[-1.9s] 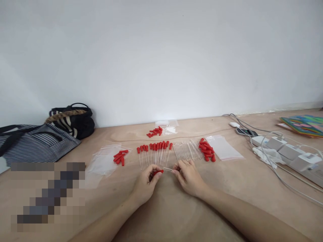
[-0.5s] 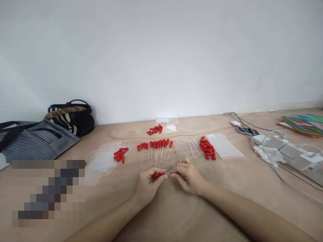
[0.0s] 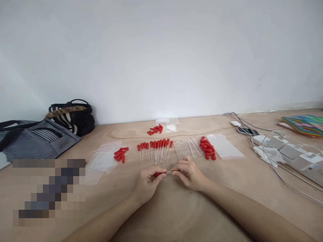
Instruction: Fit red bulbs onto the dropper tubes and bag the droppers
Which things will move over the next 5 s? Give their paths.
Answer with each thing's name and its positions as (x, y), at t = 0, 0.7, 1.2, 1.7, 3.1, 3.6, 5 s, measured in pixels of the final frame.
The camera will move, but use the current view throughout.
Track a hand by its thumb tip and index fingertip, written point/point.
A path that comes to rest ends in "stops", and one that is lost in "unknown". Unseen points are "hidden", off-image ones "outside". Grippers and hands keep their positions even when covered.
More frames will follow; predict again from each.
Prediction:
red rubber bulb: (160, 174) (142, 142) (141, 144) (139, 147) stops
clear dropper tube: (171, 173) (146, 159) (142, 157) stops
red rubber bulb: hidden hidden hidden hidden (163, 177) (164, 168) (163, 174)
clear dropper tube: hidden hidden hidden (175, 148) (178, 169) (174, 164) (174, 172)
left hand: (165, 175)/(167, 173) (145, 145)/(140, 139) (145, 142)/(140, 137) (122, 149)/(122, 148) (163, 180)/(165, 177) (166, 169)/(166, 170) (169, 174)/(167, 175)
right hand: (173, 172)/(172, 175) (173, 173)/(169, 168) (180, 162)/(180, 162) (175, 149)/(178, 152) (181, 174)/(183, 174) (179, 166)/(175, 167) (176, 172)/(171, 176)

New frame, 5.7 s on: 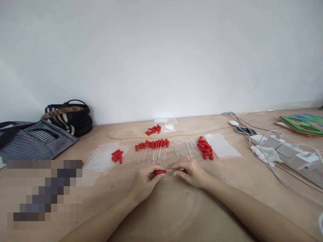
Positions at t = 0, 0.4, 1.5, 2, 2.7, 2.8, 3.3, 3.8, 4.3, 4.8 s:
red rubber bulb: (160, 172) (159, 173) (133, 145) stops
clear dropper tube: (172, 171) (170, 172) (134, 157) stops
red rubber bulb: hidden hidden hidden (117, 157) (160, 175) (165, 179) (158, 176) (156, 170) (156, 168) (156, 172)
clear dropper tube: hidden hidden hidden (174, 148) (171, 150) (170, 150) (171, 159) (170, 167) (168, 168) (167, 172)
left hand: (162, 175)/(165, 172) (163, 174)/(165, 172) (136, 147)/(132, 142) (123, 156)/(117, 160) (158, 175)/(159, 179) (162, 179)/(168, 181) (159, 178)/(160, 176) (159, 172)/(159, 171) (160, 170)/(160, 169) (160, 172)/(160, 172)
right hand: (173, 173)/(171, 172) (172, 172)/(169, 174) (178, 163)/(176, 165) (173, 153)/(176, 154) (174, 153)/(174, 154) (174, 154)/(174, 155) (179, 160)/(175, 160) (176, 168)/(175, 171) (173, 171)/(172, 173) (172, 175)/(169, 175)

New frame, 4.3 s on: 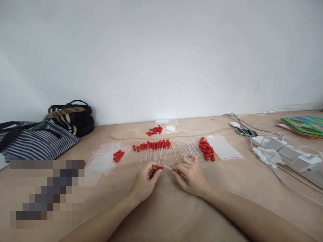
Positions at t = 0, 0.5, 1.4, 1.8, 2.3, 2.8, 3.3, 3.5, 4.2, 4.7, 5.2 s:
red rubber bulb: (158, 169) (158, 172) (161, 175) (161, 176) (159, 170) (129, 145) (132, 148) stops
clear dropper tube: (170, 169) (169, 173) (171, 174) (171, 175) (170, 171) (130, 160) (133, 158) stops
red rubber bulb: hidden hidden hidden hidden hidden hidden hidden (119, 154) (119, 152) (119, 152) (159, 169)
clear dropper tube: hidden hidden hidden hidden hidden hidden hidden hidden (178, 145) (176, 160) (173, 165)
red rubber bulb: hidden hidden hidden hidden hidden hidden hidden hidden hidden (121, 157) (128, 160)
left hand: (161, 171)/(161, 169) (162, 173)/(162, 173) (166, 179)/(166, 174) (165, 178)/(168, 177) (164, 174)/(163, 171) (131, 147)/(127, 141) (125, 149)/(123, 149) (124, 154)/(118, 156) (118, 154)/(116, 157) (119, 153)/(118, 154) (159, 170)/(162, 170)
right hand: (175, 172)/(173, 174) (174, 176)/(171, 176) (176, 173)/(174, 176) (176, 174)/(174, 177) (174, 172)/(171, 173) (175, 169)/(172, 170) (171, 152)/(177, 152) (172, 150)/(176, 152) (182, 149)/(184, 151) (183, 163)/(180, 163) (181, 167)/(179, 169)

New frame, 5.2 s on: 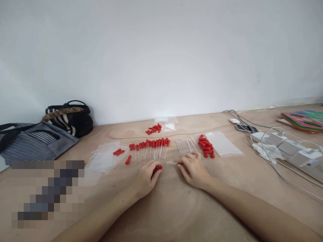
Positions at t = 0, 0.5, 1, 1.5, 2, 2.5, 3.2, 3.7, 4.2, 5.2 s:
red rubber bulb: (158, 168) (160, 168) (160, 171) (161, 174) (160, 171) (145, 149) (131, 146) (131, 147) (131, 147) hidden
clear dropper tube: (173, 163) (171, 168) (171, 173) (172, 174) (171, 171) (156, 165) (132, 158) (132, 158) hidden hidden
red rubber bulb: (128, 160) (128, 160) (128, 160) (128, 160) (128, 160) (128, 160) (128, 160) (124, 160) (161, 169) (156, 167)
clear dropper tube: hidden hidden hidden hidden hidden hidden hidden hidden (173, 145) (168, 167)
left hand: (158, 169)/(161, 169) (163, 169)/(165, 169) (163, 173)/(165, 166) (166, 177)/(167, 169) (164, 175)/(163, 164) (153, 153)/(151, 150) (133, 147)/(131, 147) (127, 159)/(127, 156) (161, 172)/(164, 169) (159, 169)/(161, 167)
right hand: (180, 165)/(178, 167) (177, 170)/(176, 173) (177, 175)/(178, 179) (177, 175)/(176, 178) (175, 172)/(176, 174) (170, 170)/(170, 170) (177, 161)/(177, 163) (176, 148)/(178, 148) (176, 146)/(177, 148) (175, 171)/(171, 172)

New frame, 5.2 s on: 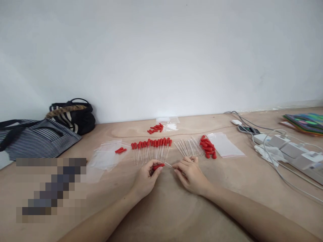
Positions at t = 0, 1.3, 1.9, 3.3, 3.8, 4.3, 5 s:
red rubber bulb: (158, 166) (160, 173) (161, 171) (127, 143) (127, 147) stops
clear dropper tube: (170, 166) (172, 173) (172, 170) (130, 157) stops
red rubber bulb: (119, 150) (119, 150) (119, 150) hidden (116, 147) (119, 148) (164, 166)
clear dropper tube: hidden hidden hidden hidden hidden (179, 145) (173, 165)
left hand: (161, 168)/(163, 166) (170, 175)/(169, 173) (165, 173)/(166, 173) (135, 149)/(130, 144) (122, 148)/(120, 148) (124, 146)/(123, 148) (168, 170)/(169, 166)
right hand: (177, 171)/(173, 171) (179, 174)/(175, 176) (177, 171)/(175, 175) (178, 151)/(179, 152) (175, 148)/(179, 149) (180, 146)/(183, 150) (178, 167)/(174, 169)

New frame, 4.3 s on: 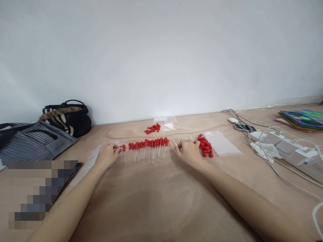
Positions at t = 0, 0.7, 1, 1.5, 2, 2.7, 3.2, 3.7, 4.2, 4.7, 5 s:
red rubber bulb: (116, 149) (160, 166) (158, 167) (159, 174) (159, 175) (156, 168) (129, 142) (123, 143) (120, 149) stops
clear dropper tube: (176, 145) (169, 166) (167, 168) (169, 173) (169, 173) (168, 169) (130, 158) (124, 159) (122, 161) stops
red rubber bulb: (117, 152) (117, 152) (117, 152) (117, 152) (117, 152) (117, 152) (117, 151) (117, 151) (117, 150) (136, 156) (159, 166)
clear dropper tube: hidden (173, 150) (173, 150) (173, 150) (173, 150) (173, 150) (173, 150) (173, 150) (172, 148) (170, 147) (173, 163)
left hand: (120, 148)/(120, 150) (164, 170)/(166, 167) (164, 169)/(163, 167) (164, 175)/(166, 172) (165, 178)/(166, 173) (167, 173)/(162, 166) (136, 146)/(130, 140) (129, 146)/(126, 143) (119, 151)/(118, 149) (140, 156)/(135, 154) (162, 167)/(160, 165)
right hand: (176, 146)/(180, 150) (174, 168)/(171, 169) (173, 170)/(169, 172) (175, 173)/(170, 175) (173, 172)/(171, 174) (169, 169)/(167, 174) (172, 167)/(171, 158) (175, 164)/(173, 161) (172, 149)/(177, 151) (175, 152)/(174, 151) (178, 164)/(172, 163)

